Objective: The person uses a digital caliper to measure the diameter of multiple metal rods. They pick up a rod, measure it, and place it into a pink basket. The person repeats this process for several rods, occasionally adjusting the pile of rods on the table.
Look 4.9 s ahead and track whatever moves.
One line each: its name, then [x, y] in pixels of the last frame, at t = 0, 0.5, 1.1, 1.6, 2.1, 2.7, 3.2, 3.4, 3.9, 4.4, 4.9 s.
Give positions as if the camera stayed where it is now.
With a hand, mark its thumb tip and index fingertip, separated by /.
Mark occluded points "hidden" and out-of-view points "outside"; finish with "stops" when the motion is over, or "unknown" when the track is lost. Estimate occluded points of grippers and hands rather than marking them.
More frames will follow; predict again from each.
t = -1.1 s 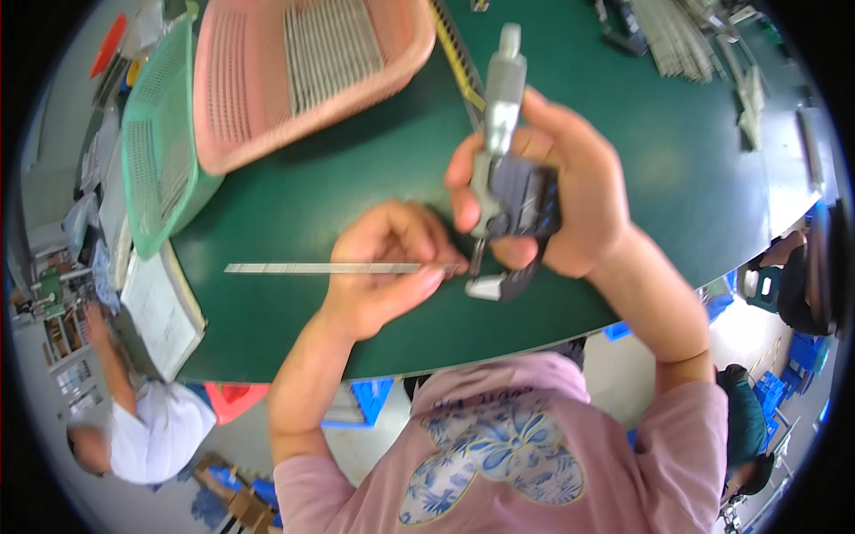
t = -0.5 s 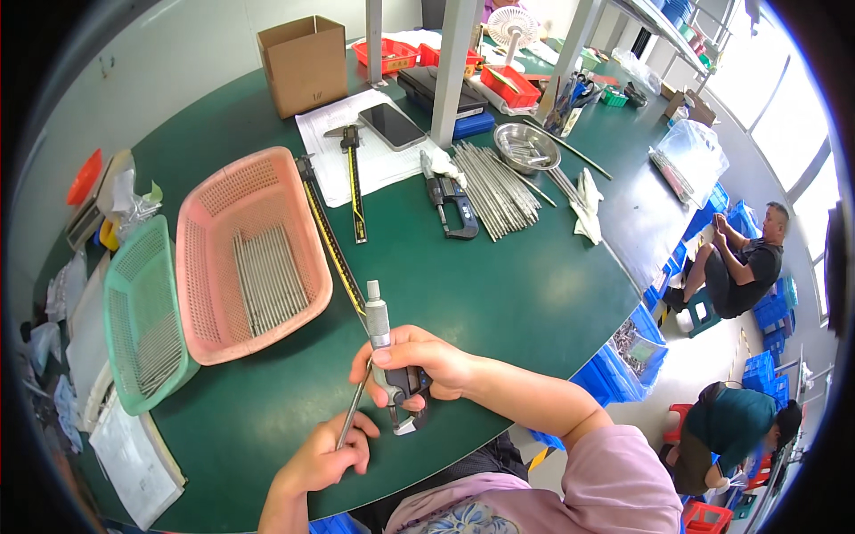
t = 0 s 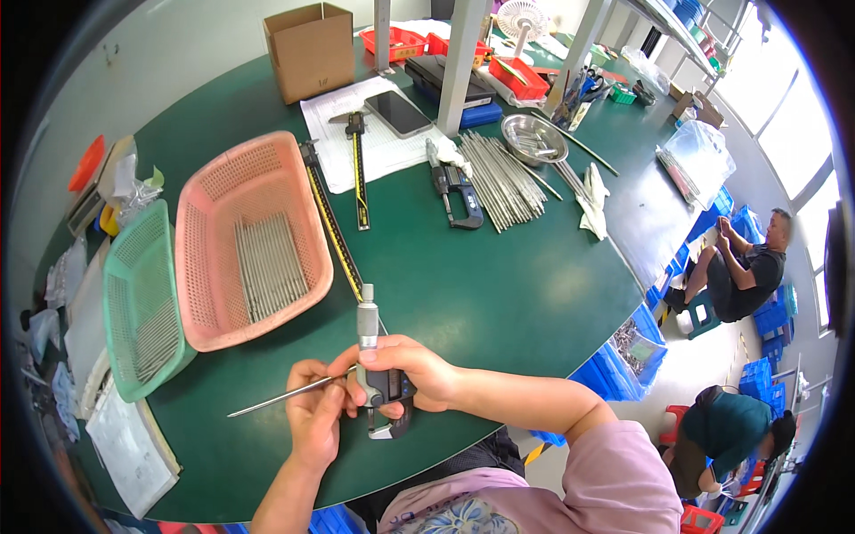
digital micrometer: [379, 378] [396, 339] [402, 346] [403, 346] [395, 352] [392, 353] [392, 352] [390, 355] [372, 370] [400, 350] [574, 228]
thin steel rod: [297, 391] [299, 393] [307, 392] [308, 394] [312, 395] [308, 404] [311, 394] [309, 396] [291, 403] [305, 361] hidden
left hand: [333, 389]/[325, 370] [332, 388]/[335, 383] [350, 393]/[348, 393] [350, 397]/[347, 392] [361, 401]/[353, 394] [365, 412]/[349, 400] [365, 404]/[357, 393] [365, 403]/[358, 395] [329, 401]/[326, 404] [312, 398]/[331, 379] [349, 396]/[350, 385]
right hand: [368, 347]/[337, 365] [414, 273]/[365, 331] [417, 288]/[365, 335] [415, 288]/[367, 337] [405, 285]/[359, 339] [400, 290]/[357, 343] [395, 288]/[364, 347] [399, 280]/[360, 345] [358, 404]/[357, 392] [389, 377]/[376, 355] [558, 217]/[555, 203]

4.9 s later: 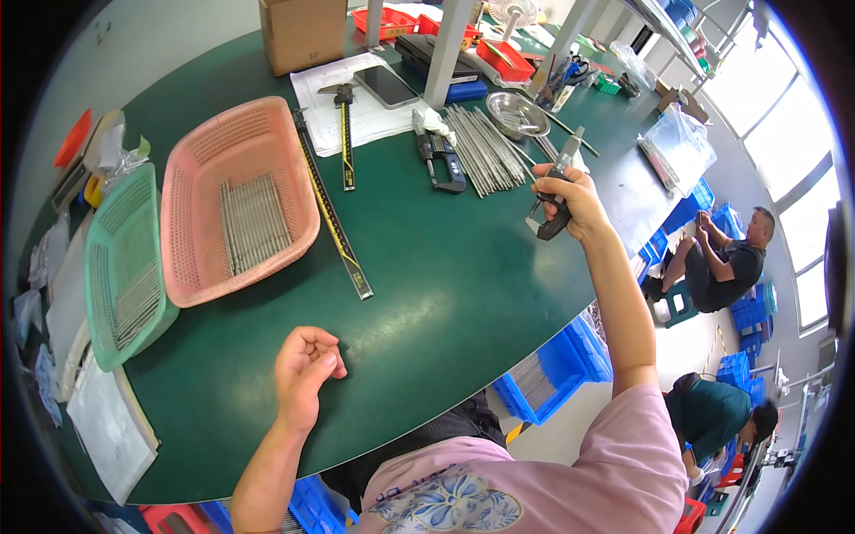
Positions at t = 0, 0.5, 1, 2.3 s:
digital micrometer: [556, 194] [464, 256] [403, 276] [395, 289]
thin steel rod: [524, 168] [366, 221] [288, 333] [299, 338]
left hand: [332, 352]/[333, 341] [372, 332]/[379, 310] [342, 332]/[342, 327] [352, 343]/[351, 336]
right hand: [540, 182]/[537, 171] [444, 271]/[435, 250] [418, 213]/[370, 265] [407, 221]/[364, 281]

